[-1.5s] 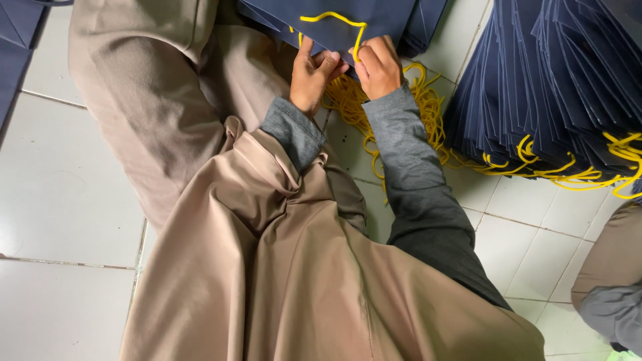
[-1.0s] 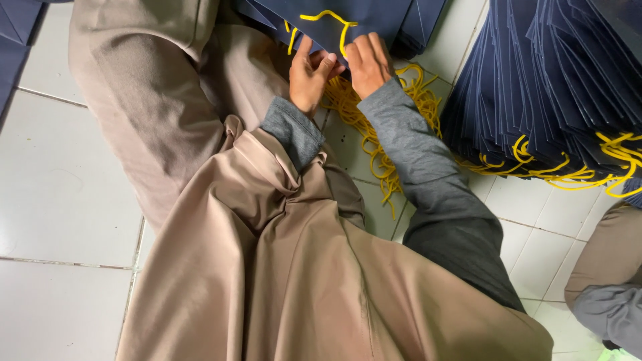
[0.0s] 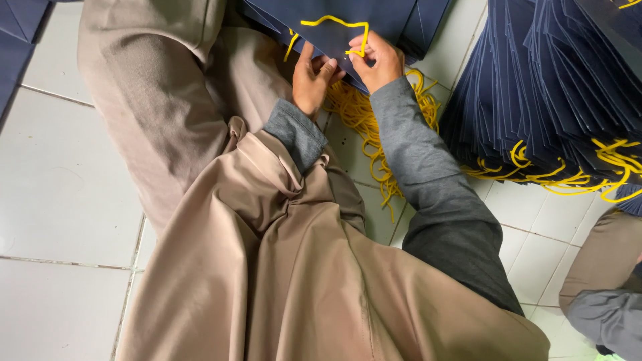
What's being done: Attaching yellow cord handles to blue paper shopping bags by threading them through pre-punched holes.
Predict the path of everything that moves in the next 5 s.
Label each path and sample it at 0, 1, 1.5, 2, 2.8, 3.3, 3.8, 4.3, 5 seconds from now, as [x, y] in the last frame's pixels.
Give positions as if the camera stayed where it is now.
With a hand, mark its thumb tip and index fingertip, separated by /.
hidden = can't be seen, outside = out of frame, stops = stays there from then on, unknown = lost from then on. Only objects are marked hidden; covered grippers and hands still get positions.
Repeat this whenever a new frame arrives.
navy paper bag with gold lettering: [343, 20] [341, 21] [343, 22] [343, 21] [341, 22] [358, 19] [357, 36] stops
yellow cord handle: [346, 24] [341, 23] [353, 23] [344, 24] [353, 23] [355, 43] [347, 54] [349, 58] [344, 51]
left hand: [334, 63]/[328, 36] [333, 63]/[326, 36] [333, 65]/[325, 37] [336, 64]/[326, 35] [339, 63]/[333, 37] [342, 117]/[347, 126] [340, 115]/[347, 112] [344, 111]/[347, 93] [329, 95]/[332, 90]
right hand: [354, 58]/[353, 46] [350, 61]/[350, 61] [349, 60]/[351, 54] [351, 56]/[350, 55] [350, 77]/[353, 46] [368, 53]/[373, 54] [356, 122]/[353, 101] [355, 125]/[360, 118] [342, 90]/[345, 81]

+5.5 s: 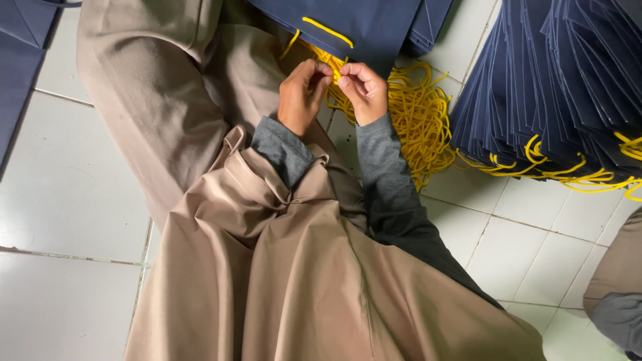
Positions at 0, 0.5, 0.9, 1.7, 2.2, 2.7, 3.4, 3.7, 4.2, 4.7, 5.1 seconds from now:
navy paper bag with gold lettering: [349, 24] [349, 24] [349, 24] [349, 24] [349, 24] [349, 24] [345, 10] [340, 10] [343, 10] [345, 14] [340, 6]
yellow cord handle: [339, 40] [338, 40] [336, 38] [335, 39] [337, 38] [338, 37] [329, 26] [323, 20] [331, 29] [336, 33] [309, 20]
left hand: [329, 81]/[327, 75] [324, 78]/[323, 75] [324, 80]/[323, 78] [334, 82]/[333, 75] [336, 87]/[334, 71] [339, 93]/[339, 86] [307, 38]/[311, 32] [306, 43]/[290, 31] [322, 49]/[324, 48] [312, 53]/[311, 45] [300, 45]/[301, 38]
right hand: [340, 81]/[340, 75] [340, 87]/[342, 75] [346, 78]/[340, 72] [349, 79]/[349, 75] [344, 82]/[344, 75] [351, 86]/[354, 86] [332, 37]/[334, 19] [332, 21]/[332, 21] [340, 37]/[339, 33] [321, 65]/[319, 59] [313, 34]/[312, 23]

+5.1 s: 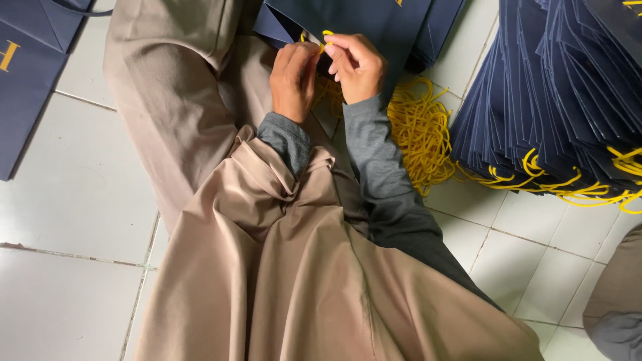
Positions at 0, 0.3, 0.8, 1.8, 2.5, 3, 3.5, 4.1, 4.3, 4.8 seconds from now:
yellow cord handle: [326, 36] [315, 43] [309, 44] [305, 47] [309, 50] [310, 49] [308, 49] [309, 51] [312, 49] [317, 53]
left hand: [316, 59]/[318, 52] [312, 55]/[311, 47] [305, 51]/[297, 39] [300, 51]/[299, 51] [301, 52]/[303, 51] [303, 52]/[304, 51] [301, 50]/[300, 49] [298, 55]/[298, 55] [300, 56]/[299, 54] [310, 58]/[306, 56]
right hand: [329, 50]/[329, 39] [320, 43]/[320, 37] [318, 50]/[317, 47] [313, 54]/[309, 45] [315, 51]/[314, 48] [314, 54]/[306, 37] [310, 51]/[308, 44] [317, 48]/[305, 19] [321, 47]/[318, 20] [324, 49]/[317, 35]

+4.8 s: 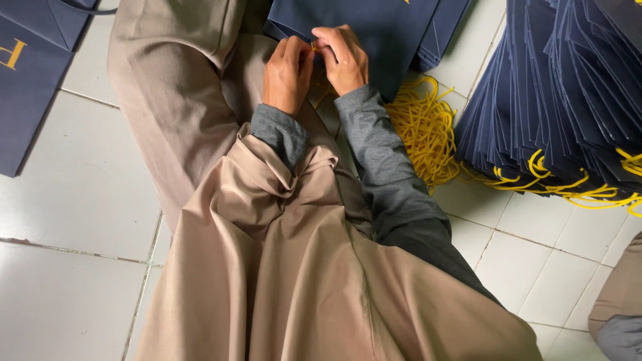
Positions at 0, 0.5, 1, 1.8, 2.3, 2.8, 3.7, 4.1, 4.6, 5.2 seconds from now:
navy paper bag with gold lettering: [359, 26] [356, 26] [353, 23] [364, 18] [362, 18] [381, 13] [366, 16] [367, 17] [372, 16] [364, 20]
yellow cord handle: [314, 47] [327, 42] [355, 23] [377, 7] [377, 7] [377, 7] [346, 33] [359, 19] outside [383, 1]
left hand: [309, 54]/[305, 52] [308, 61]/[303, 50] [294, 60]/[300, 22] [353, 51]/[341, 36] [367, 84]/[373, 77] [374, 16]/[366, 16] [320, 30]/[327, 18] [342, 38]/[328, 17] [345, 43]/[335, 27] [332, 40]/[333, 21]
right hand: [324, 45]/[316, 30] [335, 47]/[332, 29] [368, 21]/[365, 18] [395, 51]/[398, 32] [401, 35]/[403, 16] [393, 38]/[392, 20] [370, 71]/[370, 50] [374, 36]/[376, 24] [393, 41]/[400, 14] [399, 28]/outside

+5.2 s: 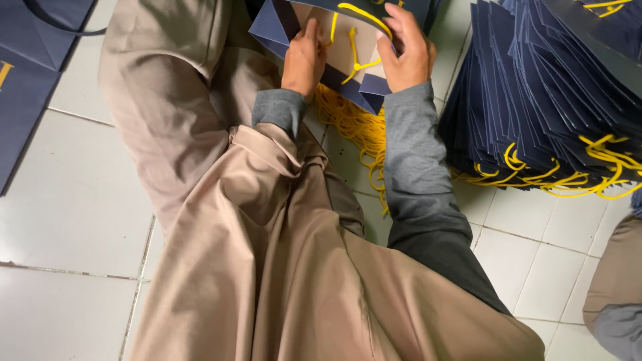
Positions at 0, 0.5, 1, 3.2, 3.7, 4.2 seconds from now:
navy paper bag with gold lettering: [346, 32] [345, 31] [355, 27] [606, 179] [618, 169] [631, 157]
yellow cord handle: [363, 14] [348, 34] [355, 24] [613, 183] stops
left hand: [318, 53]/[318, 35] [326, 29]/[314, 1] [327, 14]/[325, 1] [594, 156]/[582, 131] unknown
right hand: [380, 38]/[389, 7] [376, 52]/[381, 32] [362, 66]/[373, 23] unknown

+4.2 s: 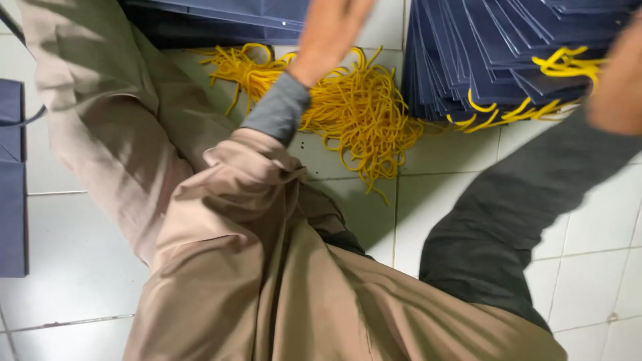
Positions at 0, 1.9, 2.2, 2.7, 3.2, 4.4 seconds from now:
navy paper bag with gold lettering: [226, 10] hidden [248, 53] [248, 53] [248, 53] [209, 51]
yellow cord handle: hidden [358, 90] [340, 92] [274, 78] [269, 84] [233, 54]

